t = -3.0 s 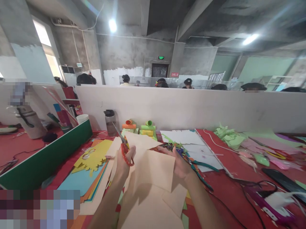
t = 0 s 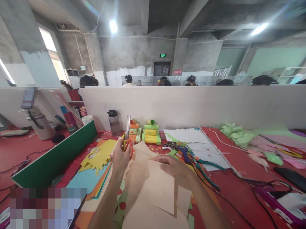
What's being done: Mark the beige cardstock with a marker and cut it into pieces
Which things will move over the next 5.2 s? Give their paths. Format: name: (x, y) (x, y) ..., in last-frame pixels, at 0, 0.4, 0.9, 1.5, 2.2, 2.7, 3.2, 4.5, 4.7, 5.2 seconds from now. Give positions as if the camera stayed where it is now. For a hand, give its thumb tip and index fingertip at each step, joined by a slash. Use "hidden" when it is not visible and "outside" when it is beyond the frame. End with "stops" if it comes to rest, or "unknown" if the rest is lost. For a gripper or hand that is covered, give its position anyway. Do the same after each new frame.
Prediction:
scissors with red and yellow handles: hidden (129, 142) (132, 142) (134, 143) (128, 143) (133, 156) (139, 167) (149, 155) (149, 158) (140, 150)
beige cardstock sheet: (154, 177) (155, 176) (157, 176) (154, 185) (159, 174) (169, 164) (178, 150) (182, 143) (186, 146) (182, 149)
right hand: (160, 167)/(152, 161) (159, 166)/(153, 163) (161, 169)/(154, 152) (154, 177)/(146, 157) (165, 163)/(158, 147) (182, 153)/(177, 138) (192, 146)/(192, 133) (197, 142)/(199, 131) (201, 144)/(202, 131) (197, 147)/(195, 132)

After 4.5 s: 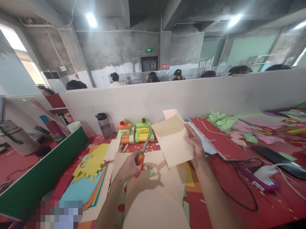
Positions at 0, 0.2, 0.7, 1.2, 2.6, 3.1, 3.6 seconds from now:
scissors with red and yellow handles: (142, 155) (143, 158) (133, 152) (135, 152) (106, 151) (95, 156) (130, 153)
beige cardstock sheet: (173, 139) (177, 140) (173, 144) (168, 167) (152, 150) (147, 150) (167, 133)
left hand: (146, 167)/(140, 162) (144, 171)/(139, 165) (143, 159)/(139, 153) (149, 161)/(140, 153) (123, 150)/(118, 150) (120, 148)/(109, 152) (139, 155)/(137, 154)
right hand: (186, 136)/(186, 124) (189, 137)/(189, 124) (186, 140)/(183, 126) (173, 159)/(163, 145) (161, 162)/(163, 165) unknown

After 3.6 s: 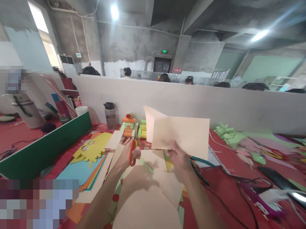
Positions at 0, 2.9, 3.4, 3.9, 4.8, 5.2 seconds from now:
scissors with red and yellow handles: (134, 145) (117, 139) (119, 139) (120, 138) (124, 140) (148, 162)
beige cardstock sheet: (175, 134) (153, 143) (161, 140) (160, 139) (172, 133) (183, 131)
left hand: (144, 149)/(141, 147) (122, 136)/(122, 139) (133, 137)/(127, 139) (133, 140)/(128, 139) (132, 140)/(133, 143) (139, 158)/(144, 159)

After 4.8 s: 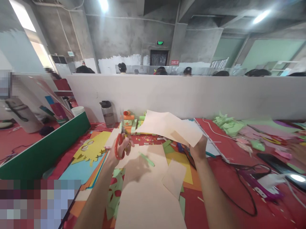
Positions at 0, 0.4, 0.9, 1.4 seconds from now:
scissors with red and yellow handles: (121, 137) (147, 158) (150, 151) (150, 152)
beige cardstock sheet: (170, 127) (181, 124) (180, 125) (185, 122)
left hand: (129, 137)/(131, 140) (137, 154)/(142, 154) (149, 154)/(153, 159) (151, 154)/(152, 158)
right hand: (186, 133)/(185, 130) (189, 129)/(189, 137) (186, 129)/(185, 132) (193, 128)/(189, 135)

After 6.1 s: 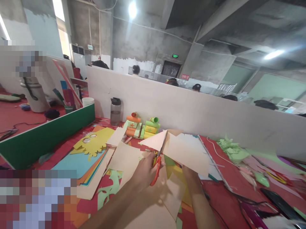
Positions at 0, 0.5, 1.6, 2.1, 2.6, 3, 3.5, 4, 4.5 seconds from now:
scissors with red and yellow handles: (159, 158) (152, 154) (140, 143) (143, 145) (141, 140) (155, 154) (160, 163) stops
beige cardstock sheet: hidden (185, 149) (171, 140) (165, 139) (167, 143) (194, 141) (191, 142) (187, 141) (186, 141)
small beige cardstock piece: hidden (156, 133) (128, 143) stops
left hand: (162, 161)/(159, 165) (156, 152)/(156, 153) (148, 143)/(148, 146) (154, 148)/(147, 149) (148, 145)/(143, 145) (161, 163)/(155, 161) (162, 169)/(157, 169) (161, 169)/(156, 170) (162, 168)/(158, 169)

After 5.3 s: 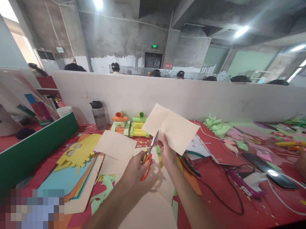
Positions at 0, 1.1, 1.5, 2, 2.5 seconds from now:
beige cardstock sheet: (171, 128) (168, 128) (167, 128) (167, 128) (164, 130)
right hand: (163, 135)/(165, 131) (160, 136)/(166, 129) (159, 136)/(164, 129) (158, 137)/(165, 129) (156, 138)/(158, 132)

